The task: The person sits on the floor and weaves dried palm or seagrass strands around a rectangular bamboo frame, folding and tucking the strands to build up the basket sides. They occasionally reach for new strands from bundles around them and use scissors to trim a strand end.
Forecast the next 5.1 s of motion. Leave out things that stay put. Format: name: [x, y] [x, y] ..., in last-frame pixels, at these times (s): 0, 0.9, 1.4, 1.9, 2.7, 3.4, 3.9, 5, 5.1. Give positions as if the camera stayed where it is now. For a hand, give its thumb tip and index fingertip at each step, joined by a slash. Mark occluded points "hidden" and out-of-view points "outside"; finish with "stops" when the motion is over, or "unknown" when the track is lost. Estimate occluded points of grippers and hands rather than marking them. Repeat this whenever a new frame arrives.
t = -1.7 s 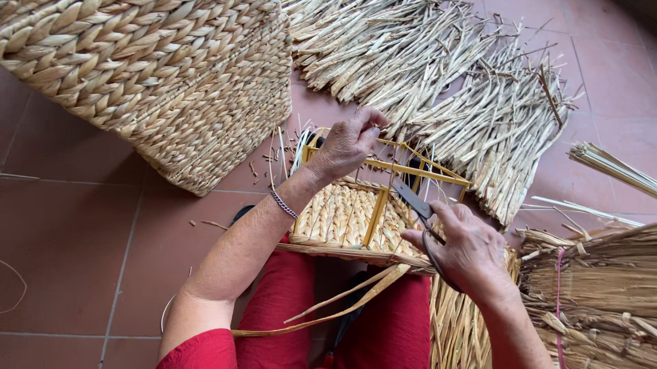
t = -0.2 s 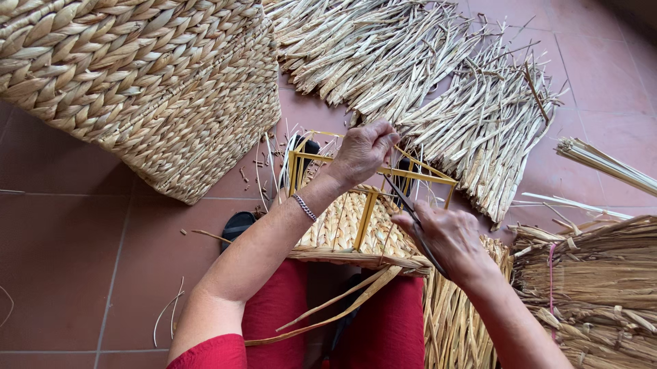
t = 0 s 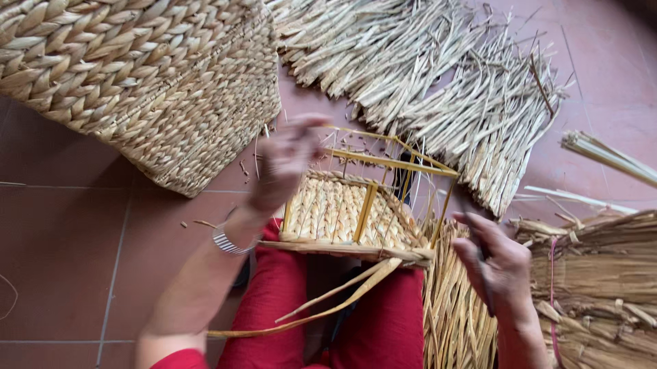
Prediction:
rectangular basket frame with woven base: [351, 203] [354, 198] [341, 198] [338, 195] [351, 201] [357, 197] [361, 205] [366, 201] [365, 199]
scissors: [474, 241] [409, 298] [387, 317] [376, 306] hidden hidden hidden hidden hidden
left hand: [310, 142]/[322, 131] [358, 197]/[356, 194] [340, 186]/[337, 188] [322, 208]/[330, 207] [345, 228]/[344, 209] [358, 240]/[356, 204] [294, 188]/[300, 180] [306, 167]/[310, 175] [306, 177]/[309, 183]
right hand: [457, 245]/[464, 218] [390, 300]/[398, 295] [377, 316]/[388, 304] [366, 300]/[377, 288] [387, 300]/[394, 297] [362, 244]/[361, 232] [315, 236]/[310, 228] [296, 223]/[296, 220] [295, 225]/[296, 223]

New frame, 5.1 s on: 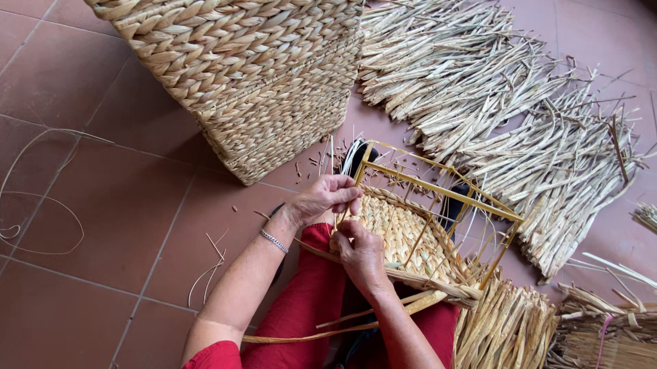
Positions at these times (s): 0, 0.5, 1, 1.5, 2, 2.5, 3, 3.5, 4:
rectangular basket frame with woven base: [413, 225] [408, 226] [404, 225] [400, 223] [402, 225] [397, 226] stops
left hand: [357, 190]/[358, 196] [363, 161]/[370, 169] [362, 165]/[362, 153] [368, 162]/[366, 171] [384, 166]/[384, 178] [397, 179]/[395, 179] [412, 188]/[408, 187] [432, 180]/[414, 187] [444, 197]/[441, 198]
right hand: [336, 234]/[337, 232] [331, 233]/[337, 235] [326, 234]/[337, 232] [416, 203]/[420, 194] [432, 188]/[439, 191] [432, 191]/[432, 187] [449, 184]/[445, 178] [469, 202]/[461, 208] [470, 211]/[469, 202]

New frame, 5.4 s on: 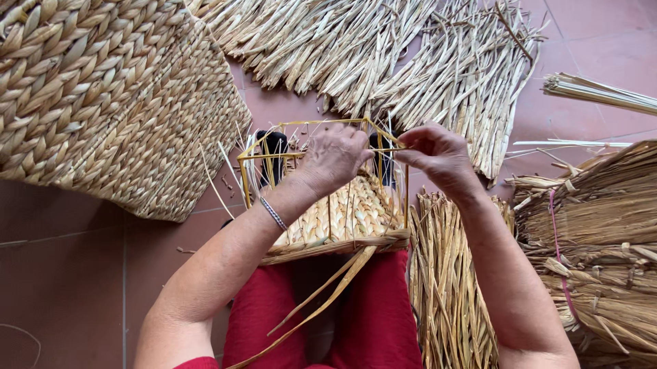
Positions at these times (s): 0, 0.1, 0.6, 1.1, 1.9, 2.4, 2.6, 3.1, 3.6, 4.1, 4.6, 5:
rectangular basket frame with woven base: [328, 195] [329, 194] [328, 191] [323, 191] [314, 194] [323, 196] stops
long dried seagrass strand: hidden hidden hidden hidden [434, 258] [389, 252] [336, 270] [301, 276] [65, 332] [281, 247] stops
left hand: [373, 157]/[358, 149] [370, 164]/[361, 141] [305, 259]/[301, 243] [273, 248]/[260, 246] [249, 251]/[237, 241] [342, 261]/[343, 232] [300, 237]/[314, 231] [234, 219]/[238, 218] [66, 201]/[61, 187] [356, 241]/[352, 237] [353, 246]/[360, 235] [321, 291]/[324, 278]
right hand: [401, 152]/[404, 139] [414, 154]/[416, 140] [359, 236]/[363, 225] [363, 230]/[367, 228] [425, 251]/[427, 244] [411, 295]/[405, 282] [373, 313]/[367, 301] [352, 317]/[352, 310] [375, 238]/[373, 221] [373, 249]/[375, 244] [371, 229]/[374, 229] [366, 226]/[361, 214]

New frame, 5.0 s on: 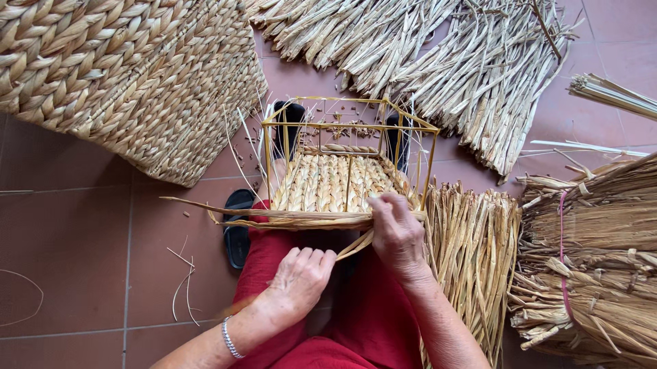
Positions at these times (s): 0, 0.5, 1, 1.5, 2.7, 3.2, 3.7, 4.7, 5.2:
long dried seagrass strand: [293, 217] [266, 203] [268, 211] [216, 268] [238, 248] [241, 242] [267, 207] [299, 116] [335, 177]
left hand: [325, 268]/[329, 256] [337, 231]/[343, 216] [362, 206]/[356, 207] [357, 236]/[358, 226] [318, 264]/[318, 248] [302, 243]/[309, 229] [340, 244]/[336, 214] [348, 187]/[353, 162] [296, 220]/[293, 210]
right hand: [377, 209]/[373, 196] [369, 221]/[369, 213] [374, 218]/[370, 212] [365, 213]/[367, 208] [364, 208]/[357, 202] [367, 223]/[358, 207] [363, 220]/[361, 211] [342, 211]/[353, 212] [362, 211]/[361, 194]

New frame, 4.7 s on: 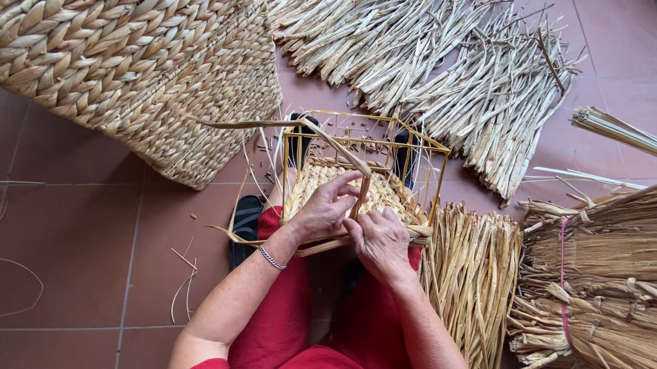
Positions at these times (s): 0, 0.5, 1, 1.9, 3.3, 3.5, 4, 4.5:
long dried seagrass strand: [313, 128] [344, 189] [353, 186] [319, 210] [277, 240] [283, 240] [215, 221] [237, 180]
left hand: [355, 200]/[362, 175] [303, 228]/[301, 218] [290, 227]/[300, 234] [245, 260]/[253, 264] [305, 278]/[298, 254] [307, 268]/[301, 254] [305, 231]/[311, 219] [346, 212]/[344, 208]
right hand: [349, 222]/[359, 224] [368, 223]/[368, 207] [421, 231]/[420, 221] [420, 226]/[422, 222] [369, 229]/[360, 215] [367, 232]/[357, 216] [352, 231]/[349, 219] [359, 223]/[355, 217]

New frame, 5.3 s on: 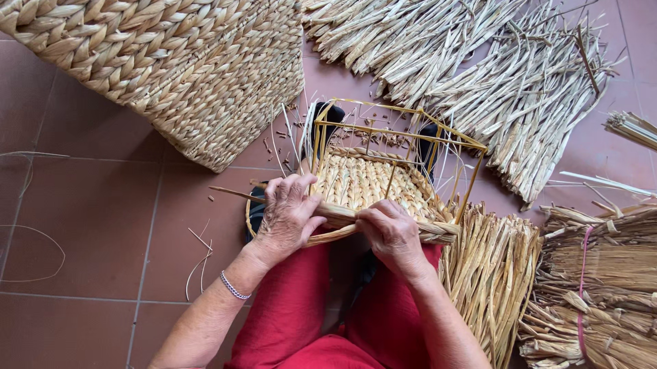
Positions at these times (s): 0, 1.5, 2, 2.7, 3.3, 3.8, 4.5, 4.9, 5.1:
rectangular basket frame with woven base: [388, 179] [395, 160] [387, 176] stops
long dried seagrass strand: [323, 210] [356, 230] [298, 235] [279, 220] [262, 226] [259, 244] [234, 240] [268, 249] [263, 256]
thin pale strip: [191, 274] [206, 256] [279, 272] [376, 175] [384, 179] [384, 179] hidden hidden hidden
left hand: [321, 223]/[321, 198] [207, 262]/[203, 261] [257, 262]/[257, 258] [374, 206]/[368, 202] [325, 226]/[323, 208] [319, 248]/[320, 222] [296, 217]/[302, 199] [348, 217]/[347, 208] [352, 211]/[348, 209]
right hand: [360, 222]/[361, 217] [432, 209]/[434, 205] [385, 224]/[392, 212] [375, 234]/[375, 227] [368, 220]/[373, 215] [369, 218]/[381, 204] [361, 227]/[358, 211] [366, 222]/[365, 212] [367, 220]/[367, 210]

